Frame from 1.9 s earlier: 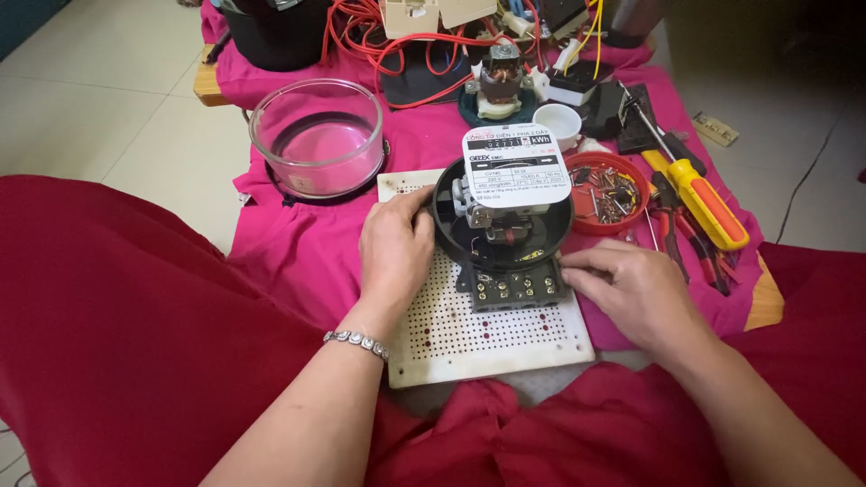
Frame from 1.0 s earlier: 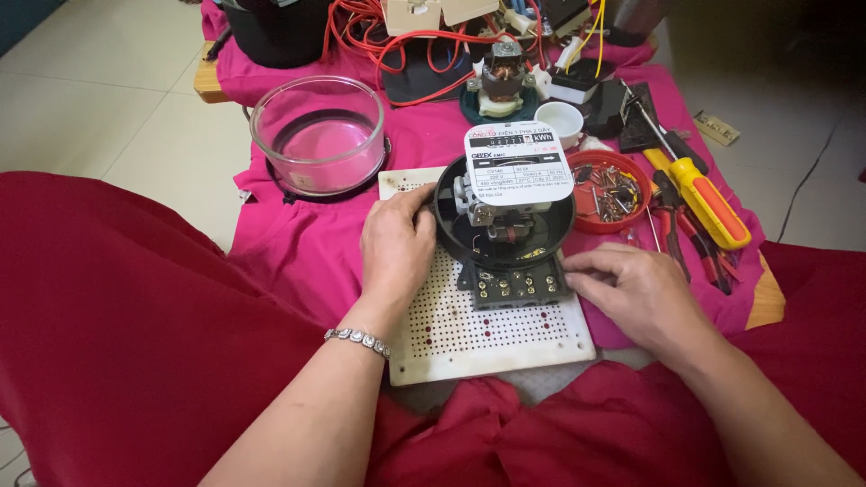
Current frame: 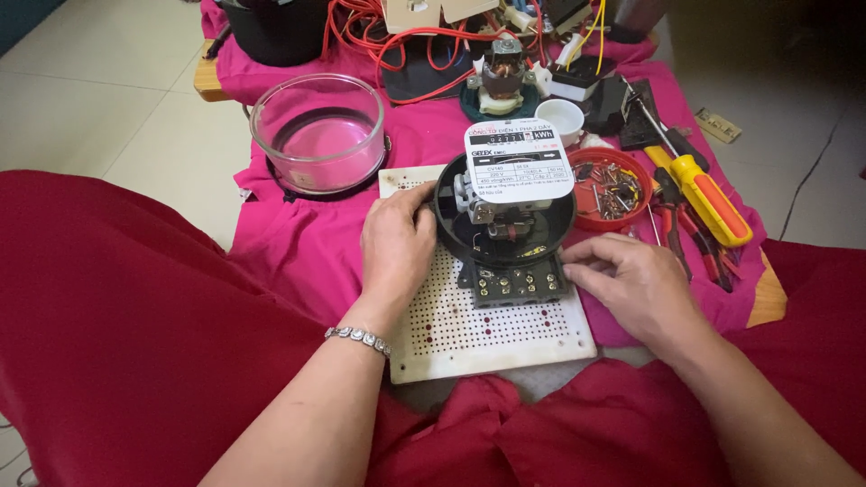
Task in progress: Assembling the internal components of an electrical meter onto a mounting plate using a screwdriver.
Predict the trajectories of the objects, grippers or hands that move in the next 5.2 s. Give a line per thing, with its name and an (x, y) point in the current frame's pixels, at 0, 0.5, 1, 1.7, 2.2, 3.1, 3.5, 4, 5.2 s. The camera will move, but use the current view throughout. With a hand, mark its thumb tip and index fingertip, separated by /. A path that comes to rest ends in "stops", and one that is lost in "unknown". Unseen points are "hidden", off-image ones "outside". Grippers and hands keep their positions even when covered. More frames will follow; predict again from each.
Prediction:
left hand: (422, 212)/(437, 185) (422, 213)/(437, 185) (422, 213)/(437, 184) (422, 212)/(437, 185) (422, 213)/(435, 184) (424, 213)/(437, 185) (425, 213)/(436, 184) (424, 212)/(436, 184) (413, 192)/(422, 161)
right hand: (573, 276)/(567, 263) (574, 277)/(567, 261) (575, 281)/(569, 260) (571, 280)/(567, 263) (574, 279)/(567, 263) (579, 284)/(571, 262) (577, 281)/(572, 265) (576, 278)/(569, 265) (616, 171)/(610, 167)

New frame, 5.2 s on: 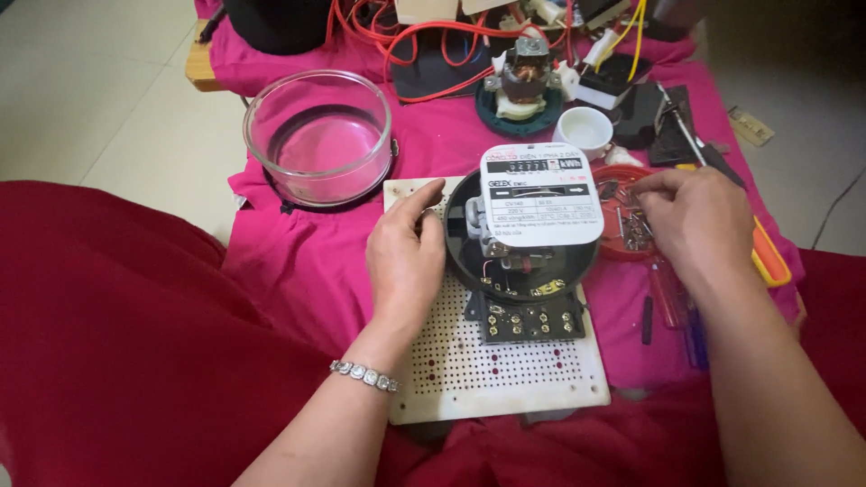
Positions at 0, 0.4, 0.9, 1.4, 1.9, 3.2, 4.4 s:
left hand: (428, 219)/(439, 184) (431, 220)/(441, 187) (433, 228)/(446, 199) (435, 230)/(446, 201) (436, 232)/(447, 204) stops
right hand: (651, 199)/(643, 194) (654, 195)/(647, 193) (677, 198)/(648, 198) (688, 223)/(637, 199) (675, 210)/(693, 189) (624, 190)/(618, 184) (627, 186)/(630, 181)

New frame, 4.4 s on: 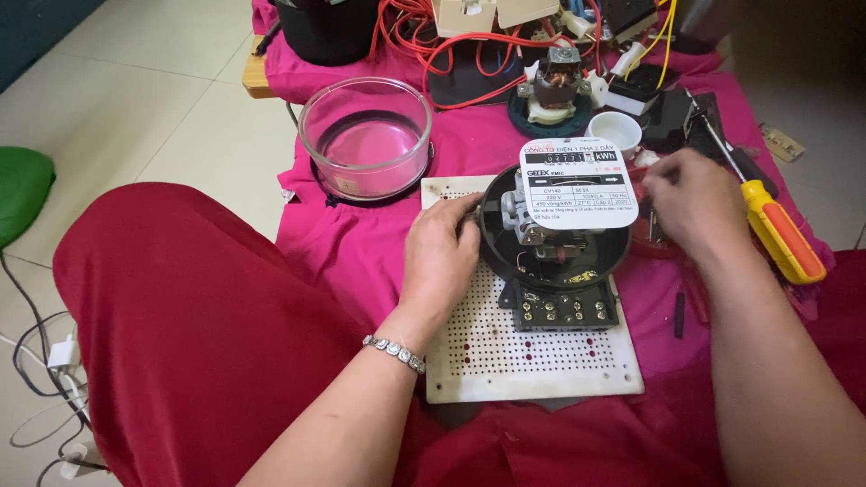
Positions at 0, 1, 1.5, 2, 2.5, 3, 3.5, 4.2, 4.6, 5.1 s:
small metal screw: hidden (549, 303) (545, 310) (496, 277) (534, 298) (554, 305) (504, 279) (445, 248) (462, 243) hidden
left hand: (468, 227)/(478, 198) (487, 295)/(496, 279) (542, 322)/(541, 303) (488, 283)/(490, 274) (523, 307)/(533, 298) (544, 319)/(549, 308) (485, 279)/(493, 263) (441, 254)/(449, 238) (444, 259)/(444, 253) (464, 246)/(463, 243)
right hand: (652, 184)/(656, 179) (555, 320)/(564, 293) (548, 326)/(555, 304) (650, 300)/(643, 292) (615, 294)/(611, 276) (570, 313)/(562, 295) (634, 281)/(632, 263) (630, 302)/(625, 284) (630, 305)/(627, 290) (633, 306)/(630, 297)

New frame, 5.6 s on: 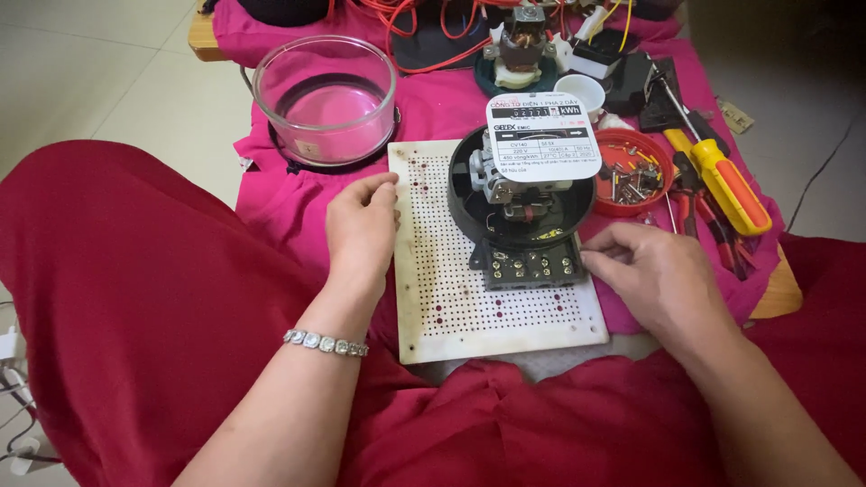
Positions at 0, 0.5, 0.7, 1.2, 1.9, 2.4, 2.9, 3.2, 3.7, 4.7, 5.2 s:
left hand: (387, 190)/(398, 181) (379, 193)/(386, 185) (380, 193)/(389, 184) (408, 201)/(408, 194) (452, 264)/(460, 245) (467, 270)/(471, 254) (471, 264)/(467, 240) (472, 265)/(471, 248) (472, 263)/(471, 246) (471, 267)/(470, 248) (471, 270)/(471, 252)
right hand: (593, 264)/(591, 260) (590, 258)/(581, 242) (590, 267)/(583, 242) (592, 259)/(587, 245) (586, 255)/(584, 248) (592, 251)/(593, 243) (615, 249)/(612, 240) (616, 251)/(609, 249) (610, 257)/(615, 246) (591, 271)/(588, 253) (590, 274)/(586, 254)

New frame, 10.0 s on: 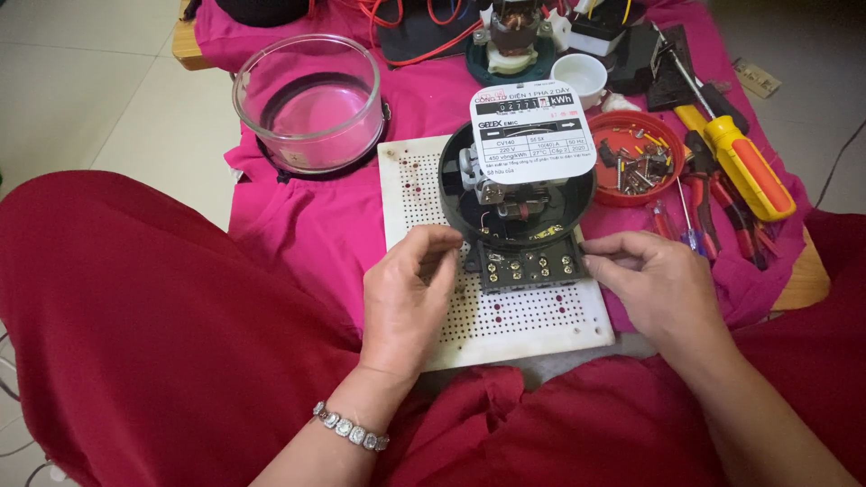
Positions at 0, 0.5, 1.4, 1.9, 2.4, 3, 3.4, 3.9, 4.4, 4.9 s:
left hand: (454, 260)/(458, 240) (455, 276)/(464, 257) (454, 274)/(468, 262) (453, 277)/(466, 267) (438, 314)/(445, 278) (446, 327)/(450, 313) (465, 291)/(468, 275) (465, 281)/(464, 268) (464, 280)/(463, 267) (478, 229)/(488, 234)
right hand: (596, 268)/(593, 248) (598, 266)/(594, 242) (590, 265)/(586, 248) (588, 266)/(584, 249) (594, 252)/(596, 232) (621, 233)/(606, 214) (644, 234)/(626, 219) (597, 269)/(590, 249) (591, 269)/(587, 247) (644, 212)/(652, 185)

